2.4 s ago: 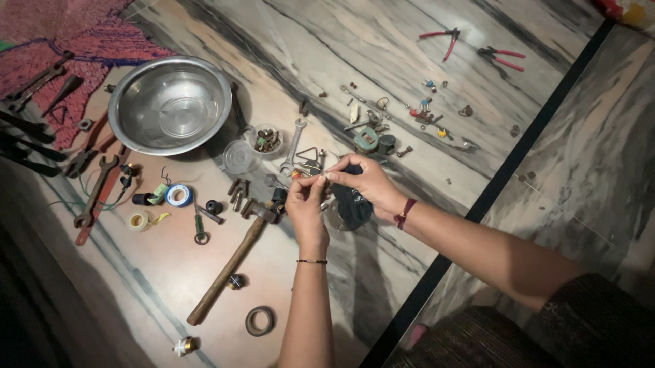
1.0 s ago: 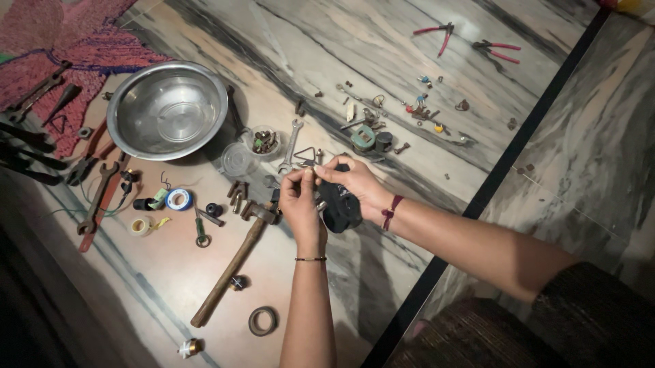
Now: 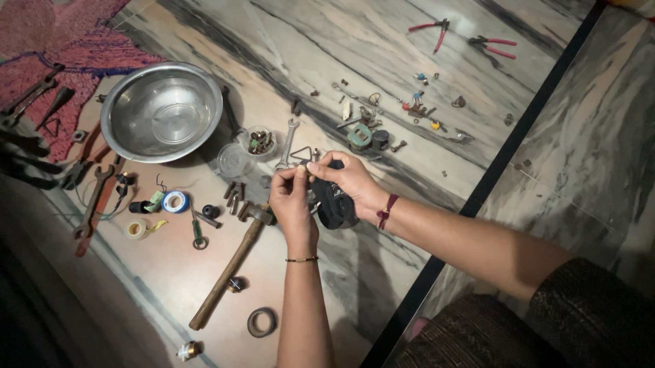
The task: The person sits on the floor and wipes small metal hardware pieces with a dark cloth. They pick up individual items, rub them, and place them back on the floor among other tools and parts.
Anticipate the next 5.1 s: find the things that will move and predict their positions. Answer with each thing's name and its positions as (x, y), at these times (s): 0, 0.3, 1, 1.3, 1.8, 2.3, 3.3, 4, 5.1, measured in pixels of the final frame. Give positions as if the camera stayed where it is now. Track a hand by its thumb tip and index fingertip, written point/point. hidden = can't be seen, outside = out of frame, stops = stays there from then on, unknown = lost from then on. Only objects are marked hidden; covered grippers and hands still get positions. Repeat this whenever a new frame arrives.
left hand: (300, 169)/(301, 171) (301, 171)/(299, 163) (294, 166)/(300, 159) (287, 168)/(295, 164) (296, 168)/(299, 161) (296, 164)/(299, 165) (294, 166)/(303, 161) (299, 166)/(299, 158) (288, 165)/(291, 164)

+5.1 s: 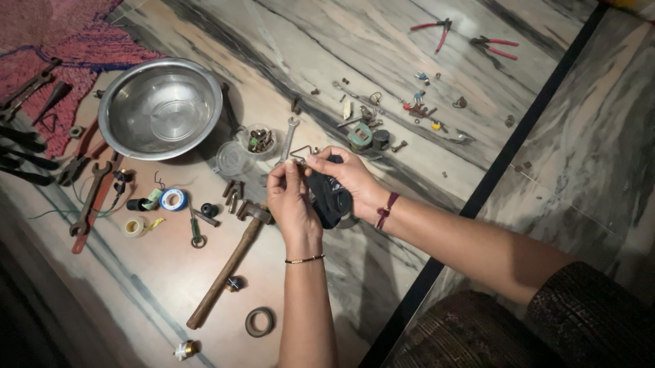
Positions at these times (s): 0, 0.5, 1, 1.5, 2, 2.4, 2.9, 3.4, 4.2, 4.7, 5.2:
dark cloth: (331, 199) (323, 202) (271, 210) (258, 217) (269, 185) (272, 206) (304, 182) (323, 184) (341, 180) (431, 163) (462, 150)
left hand: (288, 164)/(291, 164) (283, 178)/(291, 167) (260, 199)/(278, 180) (239, 207)/(260, 177) (263, 195)/(275, 177) (265, 200)/(279, 182) (282, 191)/(287, 182) (246, 156)/(260, 148) (318, 170)/(340, 160) (404, 163)/(410, 157) (415, 173)/(420, 168)
right hand: (311, 158)/(316, 162) (300, 163)/(304, 165) (275, 219)/(262, 205) (269, 223)/(253, 200) (276, 194)/(271, 176) (279, 217)/(274, 198) (291, 175)/(290, 163) (314, 163)/(314, 162) (338, 185)/(332, 159) (423, 172)/(427, 153) (460, 159)/(467, 141)

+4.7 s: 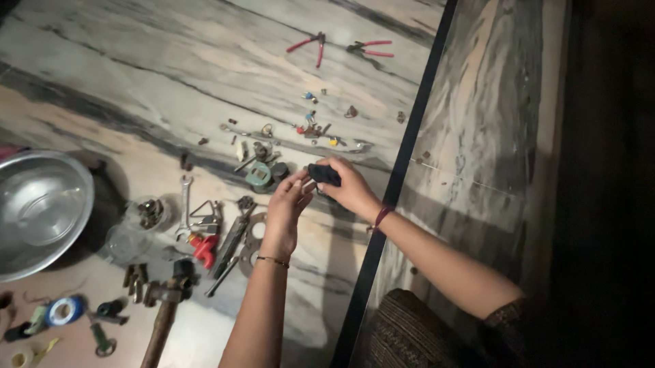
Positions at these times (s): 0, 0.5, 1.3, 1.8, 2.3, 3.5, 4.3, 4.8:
dark cloth: (324, 176) (361, 149) (339, 167) (330, 177) (284, 184) (149, 230) (142, 254) (138, 264)
rusty bolt: (295, 164) (295, 164) (307, 160) (300, 178) (269, 203) (130, 268) hidden hidden
left hand: (298, 183)/(305, 174) (324, 183)/(328, 176) (305, 177)/(298, 158) (305, 184)/(302, 180) (245, 203)/(267, 187) (103, 269)/(118, 240) (120, 247)/(143, 219) (104, 258)/(125, 221)
right hand: (319, 186)/(318, 166) (362, 158)/(363, 140) (334, 163)/(333, 153) (323, 173)/(323, 163) (282, 188)/(271, 171) (135, 245)/(142, 233) (134, 257)/(137, 241) (135, 263)/(135, 239)

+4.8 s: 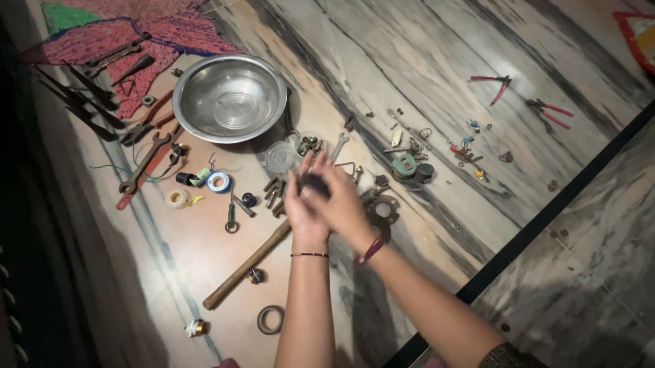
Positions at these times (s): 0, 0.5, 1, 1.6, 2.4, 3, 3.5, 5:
dark cloth: (314, 187) (345, 190) (335, 182) (338, 175) (345, 195) (311, 200) (326, 192) (318, 195)
left hand: (289, 171)/(312, 153) (321, 173)/(322, 163) (306, 180)/(303, 176) (309, 178)/(309, 169) (316, 183)/(318, 169) (289, 187)/(299, 175) (295, 178)/(310, 162) (297, 198)/(305, 191)
right hand: (314, 185)/(322, 168) (334, 167)/(334, 161) (317, 179)/(323, 169) (327, 170)/(330, 162) (335, 178)/(335, 174) (306, 202)/(306, 188) (322, 189)/(320, 179) (316, 202)/(317, 190)

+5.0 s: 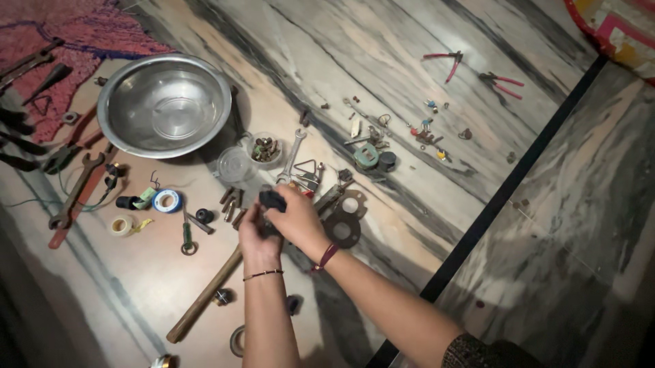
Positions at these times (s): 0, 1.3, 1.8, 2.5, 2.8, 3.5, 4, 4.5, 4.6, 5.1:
dark cloth: (272, 202) (289, 231) (311, 211) (392, 223) (398, 228) (361, 207) (327, 194) (316, 218) (325, 222) (366, 216)
left hand: (253, 205)/(261, 197) (232, 213)/(237, 210) (289, 196)/(294, 199) (361, 201)/(360, 194) (358, 197)/(361, 190) (351, 204)/(364, 203) (306, 199)/(325, 191) (248, 200)/(276, 189) (245, 184)/(270, 178) (310, 163)/(320, 163)
right hand: (271, 211)/(271, 197) (281, 222)/(276, 214) (313, 219)/(310, 204) (391, 224)/(394, 212) (397, 229)/(397, 219) (365, 213)/(362, 199) (332, 204)/(328, 182) (307, 212)/(305, 199) (314, 208)/(313, 196) (356, 204)/(355, 197)

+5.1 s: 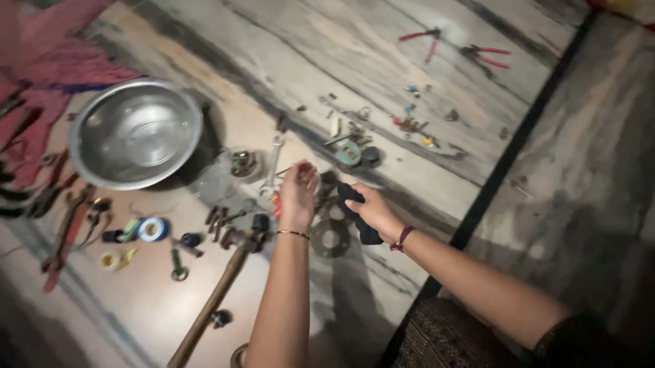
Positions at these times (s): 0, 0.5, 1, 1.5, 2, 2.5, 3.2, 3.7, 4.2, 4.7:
dark cloth: (357, 213) (402, 224) (401, 205) (398, 198) (403, 195) (410, 196) (394, 194) (359, 213) (398, 188) (422, 180)
green tape measure: (348, 153) (349, 161) (337, 188) stops
round black case: (370, 156) (366, 167) (367, 181) (367, 194) (367, 194) hidden hidden hidden hidden hidden
bunch of metal fittings: (357, 134) (357, 134) (357, 134) (347, 127) (369, 144) stops
left hand: (293, 166)/(304, 163) (368, 187)/(366, 162) (367, 182)/(358, 171) (357, 163)/(352, 141) (383, 177)/(383, 157) (390, 177)/(388, 175) (371, 183)/(374, 186) (334, 213)/(352, 204) (364, 179)/(367, 178) (375, 181)/(373, 176)
right hand: (346, 202)/(344, 194) (393, 213)/(393, 204) (394, 194)/(393, 188) (392, 186)/(392, 179) (401, 183)/(401, 177) (406, 183)/(406, 178) (390, 182)/(391, 175) (363, 220)/(361, 202) (400, 179)/(402, 165) (423, 179)/(423, 169)

